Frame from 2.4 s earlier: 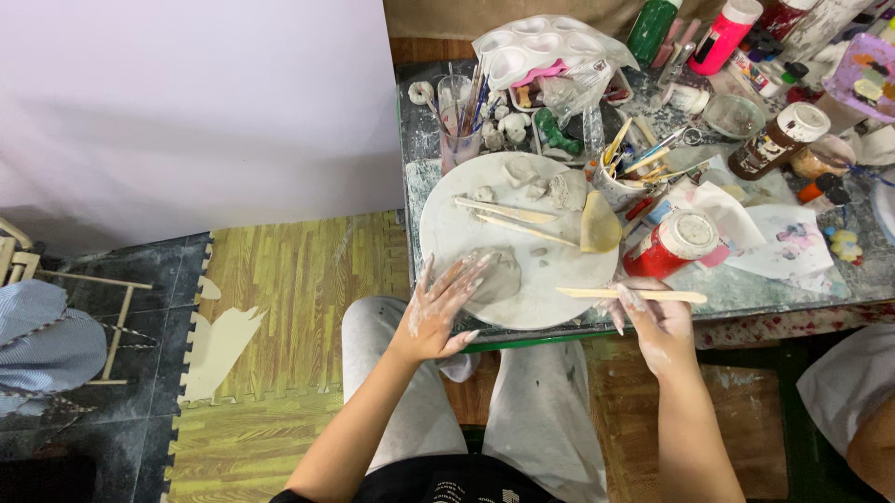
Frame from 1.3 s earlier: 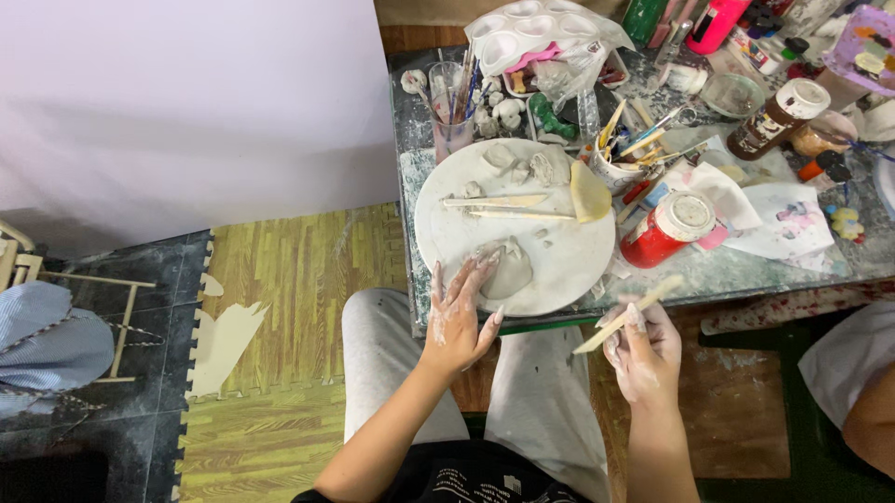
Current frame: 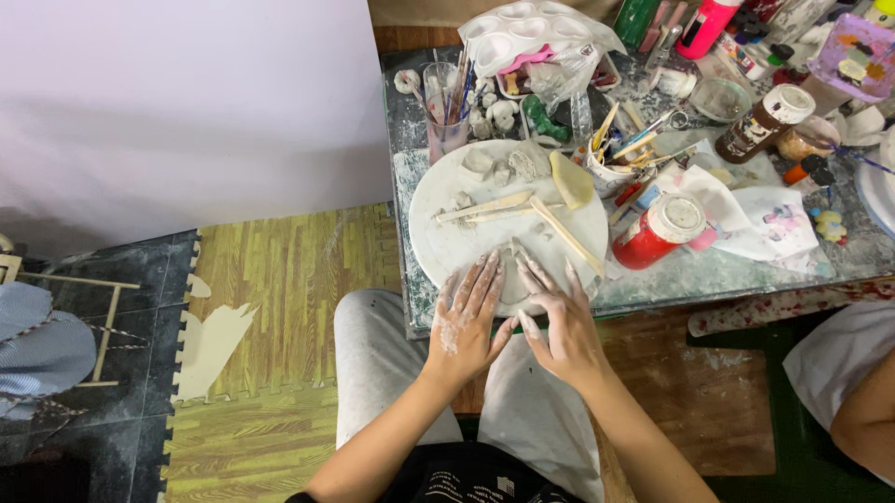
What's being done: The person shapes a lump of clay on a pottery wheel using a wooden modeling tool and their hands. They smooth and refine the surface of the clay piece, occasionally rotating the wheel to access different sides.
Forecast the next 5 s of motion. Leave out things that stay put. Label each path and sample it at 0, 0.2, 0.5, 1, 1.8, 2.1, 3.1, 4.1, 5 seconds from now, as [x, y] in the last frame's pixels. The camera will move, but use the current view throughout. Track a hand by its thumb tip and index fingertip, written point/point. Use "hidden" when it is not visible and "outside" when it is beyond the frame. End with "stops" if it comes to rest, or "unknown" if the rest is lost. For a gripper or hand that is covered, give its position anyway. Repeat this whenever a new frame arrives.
left hand: [517, 320]/[499, 267] [515, 316]/[496, 265] [514, 318]/[497, 270] [515, 313]/[497, 263] [496, 309]/[494, 266] [502, 313]/[498, 266] [509, 319]/[494, 268] [523, 317]/[475, 258] [520, 320]/[475, 258]
right hand: [526, 316]/[535, 301] [527, 314]/[536, 296] [527, 326]/[543, 297] [534, 326]/[544, 289] [536, 320]/[556, 281] [526, 336]/[536, 289] [548, 298]/[556, 266] [526, 333]/[523, 288] [512, 309]/[510, 250]

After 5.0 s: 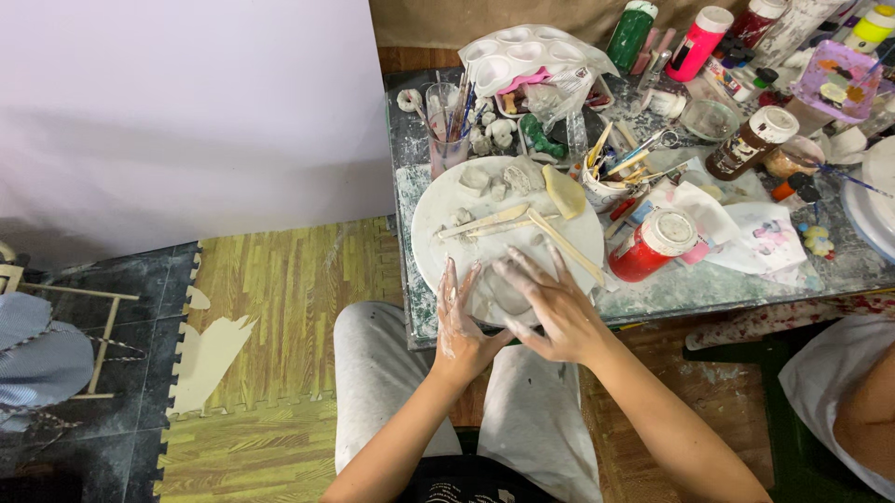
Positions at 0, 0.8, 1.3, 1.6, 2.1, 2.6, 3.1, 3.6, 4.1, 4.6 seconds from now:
flattened gray clay piece: [508, 285] [511, 282] [510, 281] [511, 281] [512, 283] [513, 282] [515, 282] [513, 289] [512, 298] [512, 306]
left hand: [519, 331]/[475, 270] [525, 333]/[471, 264] [527, 333]/[476, 262] [529, 329]/[480, 263] [531, 330]/[479, 263] [532, 329]/[480, 262] [534, 331]/[479, 263] [529, 338]/[480, 269] [528, 352]/[480, 276] [524, 361]/[480, 282]
right hand: [511, 320]/[508, 262] [541, 313]/[548, 259] [542, 331]/[538, 279] [551, 326]/[551, 267] [553, 348]/[545, 280] [555, 336]/[560, 280] [559, 327]/[563, 279] [578, 312]/[579, 272] [552, 340]/[533, 302] [532, 333]/[523, 288]

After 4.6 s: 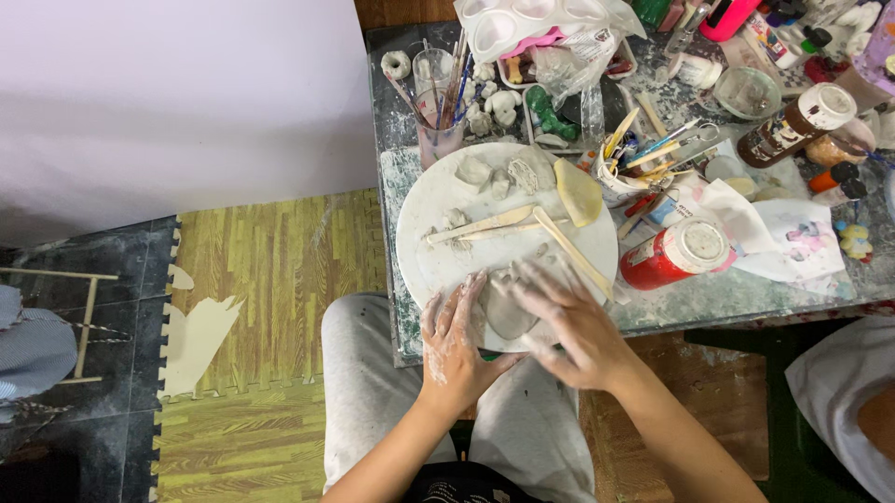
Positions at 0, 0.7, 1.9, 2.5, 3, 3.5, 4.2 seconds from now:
flattened gray clay piece: [510, 305] [512, 300] [520, 296] [529, 297] stops
left hand: [522, 359]/[476, 279] [493, 312]/[465, 249] [509, 322]/[481, 263] [519, 323]/[482, 267] [521, 319]/[479, 265] [522, 323]/[461, 264] [503, 330]/[437, 277]
right hand: [531, 338]/[523, 291] [551, 315]/[560, 278] [546, 325]/[566, 287] [571, 321]/[590, 282] [582, 332]/[594, 272] [624, 354]/[631, 267] [524, 342]/[525, 280]

